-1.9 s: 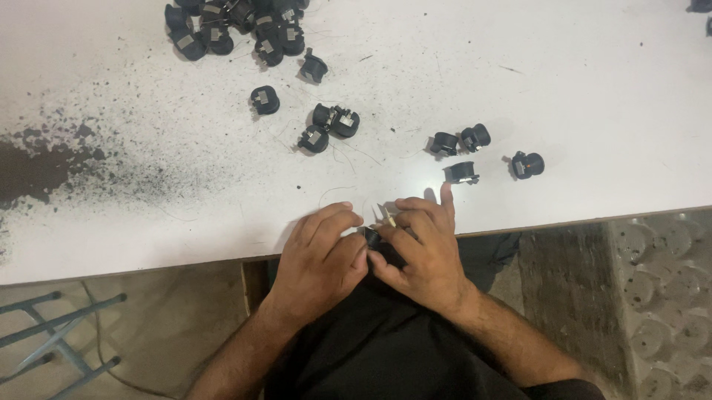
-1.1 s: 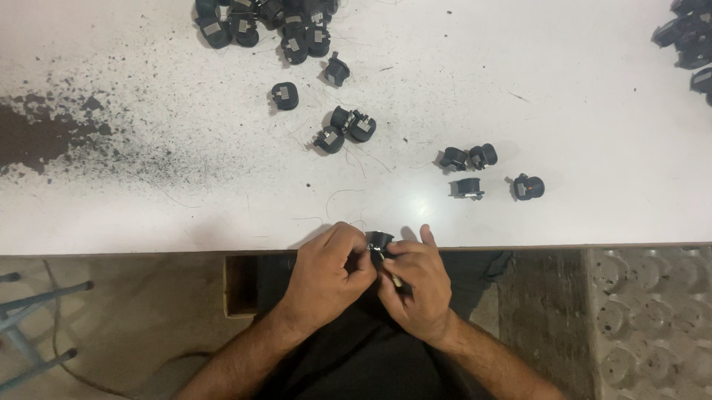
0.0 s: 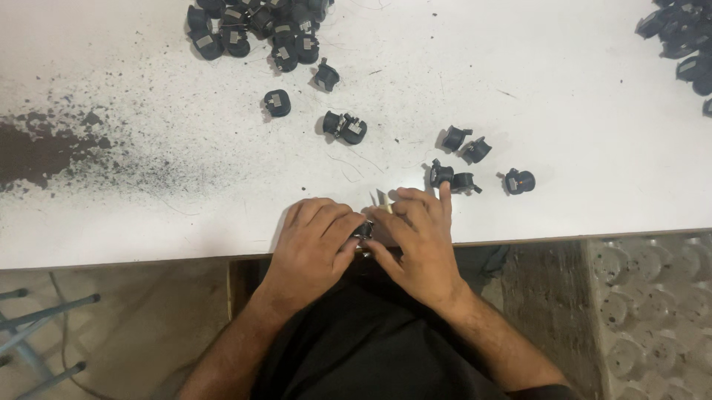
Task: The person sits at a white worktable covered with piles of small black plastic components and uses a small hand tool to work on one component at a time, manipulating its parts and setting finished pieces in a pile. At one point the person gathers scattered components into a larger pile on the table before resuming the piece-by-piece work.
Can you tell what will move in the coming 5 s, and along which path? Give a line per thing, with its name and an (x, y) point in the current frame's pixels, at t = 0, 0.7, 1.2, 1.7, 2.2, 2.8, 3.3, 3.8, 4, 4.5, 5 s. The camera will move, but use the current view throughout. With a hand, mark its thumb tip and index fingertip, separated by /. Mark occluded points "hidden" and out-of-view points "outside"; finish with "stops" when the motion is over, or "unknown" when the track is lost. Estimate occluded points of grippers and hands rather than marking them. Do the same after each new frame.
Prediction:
small knife with cream handle: (385, 201) (400, 231) (379, 260) (379, 263) (372, 265) (384, 210) (384, 215) (388, 217) (387, 218) (386, 270) (381, 265)
left hand: (357, 241)/(361, 215) (349, 248)/(347, 241) (352, 248)/(350, 246) (347, 245)/(345, 240) (345, 248)/(345, 244) (360, 243)/(360, 220) (354, 244)/(356, 229) (356, 249)/(356, 242) (356, 244)/(355, 237) (353, 248)/(344, 246) (357, 252)/(350, 249)
right hand: (372, 246)/(376, 215) (382, 254)/(386, 238) (368, 256)/(371, 250) (369, 259)/(374, 255) (366, 256)/(368, 257) (369, 244)/(373, 218) (371, 250)/(375, 224) (373, 252)/(378, 226) (374, 255)/(378, 228) (377, 268)/(382, 262) (374, 265)/(376, 261)

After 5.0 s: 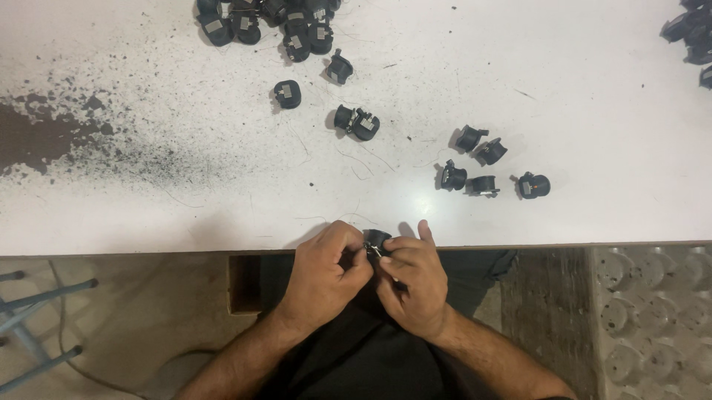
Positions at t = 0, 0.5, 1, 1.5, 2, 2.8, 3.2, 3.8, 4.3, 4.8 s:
small knife with cream handle: (389, 267) (425, 220) (407, 204) (407, 216) (398, 265) (388, 264) (383, 253) (410, 232) (401, 213) (403, 214)
black plastic bobbin: (376, 240) (509, 158) stops
black plastic bobbin: (365, 126) (370, 160) (376, 196) (382, 233) (380, 232) (376, 230) (375, 232) (374, 227) (375, 232) (379, 230)
left hand: (366, 253)/(359, 249) (366, 142)/(392, 96) (382, 239)/(397, 216) (368, 248)/(368, 242) (370, 250)/(368, 248) (367, 245)/(364, 240) (364, 248)/(366, 240) (353, 234)/(348, 220) (362, 233)/(357, 216) (361, 239)/(360, 239)
right hand: (382, 266)/(385, 263) (431, 235)/(427, 228) (389, 247)/(401, 218) (383, 252)/(396, 228) (386, 259)/(394, 254) (384, 264)/(389, 263) (380, 258)/(383, 259) (398, 250)/(395, 240) (377, 246)/(390, 223) (379, 245)/(394, 225)

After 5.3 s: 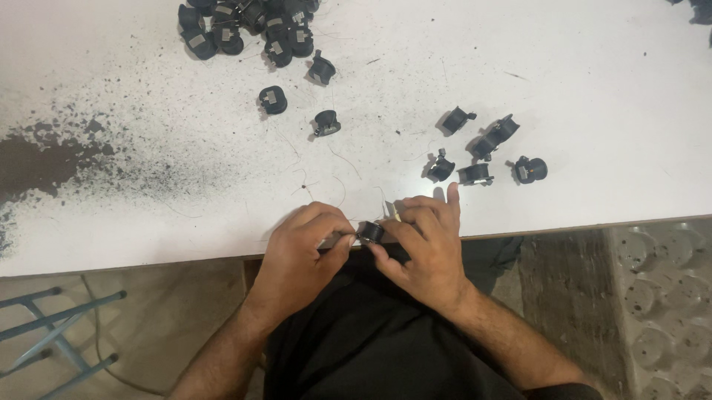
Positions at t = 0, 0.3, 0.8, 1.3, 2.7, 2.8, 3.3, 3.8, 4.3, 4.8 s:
small knife with cream handle: (393, 211) (394, 211) (393, 268) (389, 268) (404, 179) (393, 184) (389, 212) (383, 269) (384, 269) (373, 262)
black plastic bobbin: (370, 231) (372, 233) (372, 235) (374, 236) (470, 130) stops
black plastic bobbin: (326, 123) (326, 123) (326, 123) (326, 123) (348, 182) (358, 217) (366, 235) stops
left hand: (349, 238)/(348, 232) (355, 241)/(350, 234) (356, 250)/(347, 249) (358, 255)/(348, 253) (361, 194)/(353, 166) (366, 229)/(362, 201) (356, 253)/(352, 245) (354, 253)/(350, 249) (362, 251)/(358, 247) (355, 251)/(353, 247)
right hand: (375, 248)/(383, 225) (376, 247)/(385, 222) (382, 261)/(383, 253) (380, 261)/(385, 258) (398, 218)/(395, 195) (379, 236)/(383, 201) (370, 255)/(378, 227) (375, 262)/(378, 258) (374, 263)/(377, 260) (371, 267)/(375, 267)

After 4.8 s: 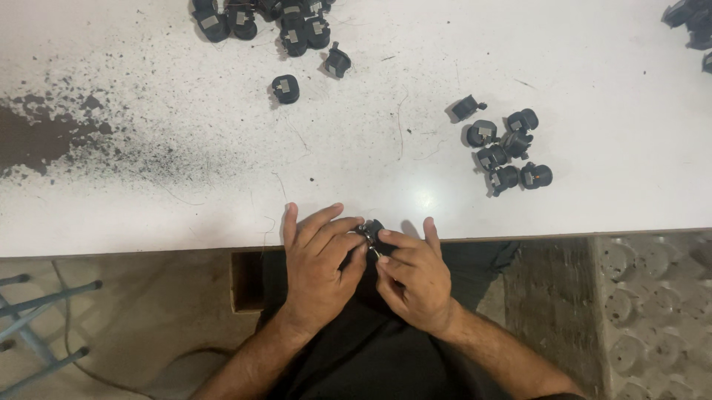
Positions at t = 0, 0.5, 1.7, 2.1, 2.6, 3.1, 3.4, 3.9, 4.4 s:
small knife with cream handle: (383, 259) (379, 252) (398, 211) (395, 214) (395, 266) (394, 269) (394, 269) (443, 210) (409, 193)
black plastic bobbin: (373, 232) (373, 235) (375, 230) (376, 235) (378, 235) (381, 235) (381, 235) (473, 132) (473, 132)
black plastic bobbin: (285, 89) (285, 89) (285, 89) (285, 89) (285, 89) (285, 89) (285, 89) (283, 88) (387, 223)
left hand: (364, 247)/(362, 242) (360, 251)/(362, 246) (358, 242)/(357, 238) (366, 240)/(366, 234) (363, 250)/(358, 246) (365, 252)/(358, 252) (366, 252)/(360, 251) (290, 103)/(260, 93) (376, 237)/(387, 210)
right hand: (379, 264)/(385, 264) (380, 259)/(382, 261) (376, 247)/(390, 224) (378, 253)/(388, 229) (386, 265)/(395, 259) (385, 266)/(389, 262) (386, 267)/(387, 260) (443, 220)/(453, 211) (393, 237)/(401, 206)

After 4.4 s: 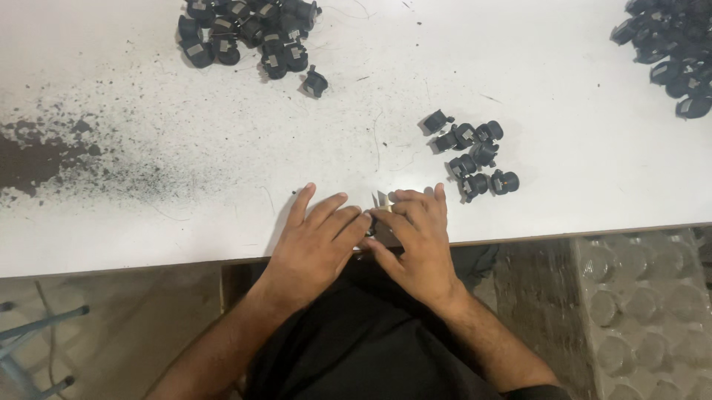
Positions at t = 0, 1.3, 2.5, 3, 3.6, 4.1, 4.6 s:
small knife with cream handle: (384, 201) (388, 218) (376, 265) (377, 268) (365, 262) (358, 263) (369, 217)
black plastic bobbin: (366, 231) (359, 241) (360, 237) (359, 238) stops
left hand: (354, 244)/(363, 218) (345, 260)/(344, 249) (354, 252)/(353, 249) (351, 252)/(346, 246) (344, 255)/(346, 247) (335, 253)/(335, 241) (337, 248)/(336, 235)
right hand: (370, 244)/(377, 213) (370, 261)/(379, 238) (369, 262)/(373, 260) (369, 266)/(375, 266) (362, 265)/(367, 268) (367, 268)/(362, 267) (356, 259)/(361, 230)

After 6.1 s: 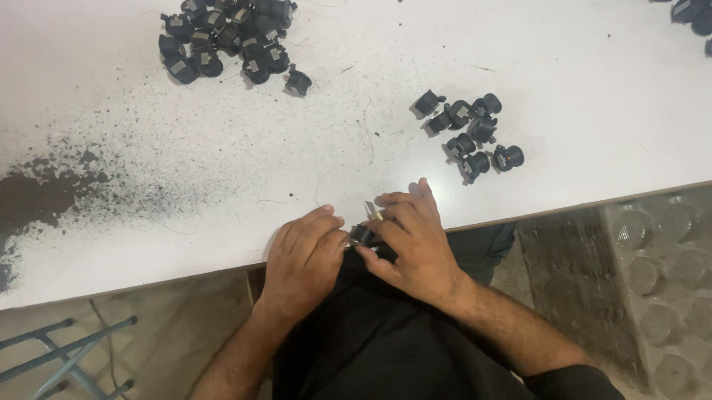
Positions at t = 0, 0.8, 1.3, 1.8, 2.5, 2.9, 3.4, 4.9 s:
small knife with cream handle: (374, 212) (370, 217) (390, 246) (383, 268) (402, 203) (388, 205) (371, 219) (376, 263)
black plastic bobbin: (362, 234) (364, 242) (365, 240) (372, 239) (436, 141) stops
black plastic bobbin: (298, 81) (298, 81) (298, 81) (298, 81) (296, 75) (334, 211) (355, 239) (359, 236)
left hand: (343, 237)/(343, 232) (347, 244)/(342, 238) (346, 251)/(341, 246) (355, 252)/(350, 246) (313, 78)/(271, 73) (336, 222)/(334, 200) (338, 257)/(331, 225) (346, 260)/(341, 258)
right hand: (363, 253)/(369, 228) (364, 259)/(366, 232) (374, 267)/(378, 255) (375, 265)/(378, 263) (409, 217)/(410, 210) (394, 234)/(382, 219) (366, 256)/(367, 232) (370, 263)/(370, 258)

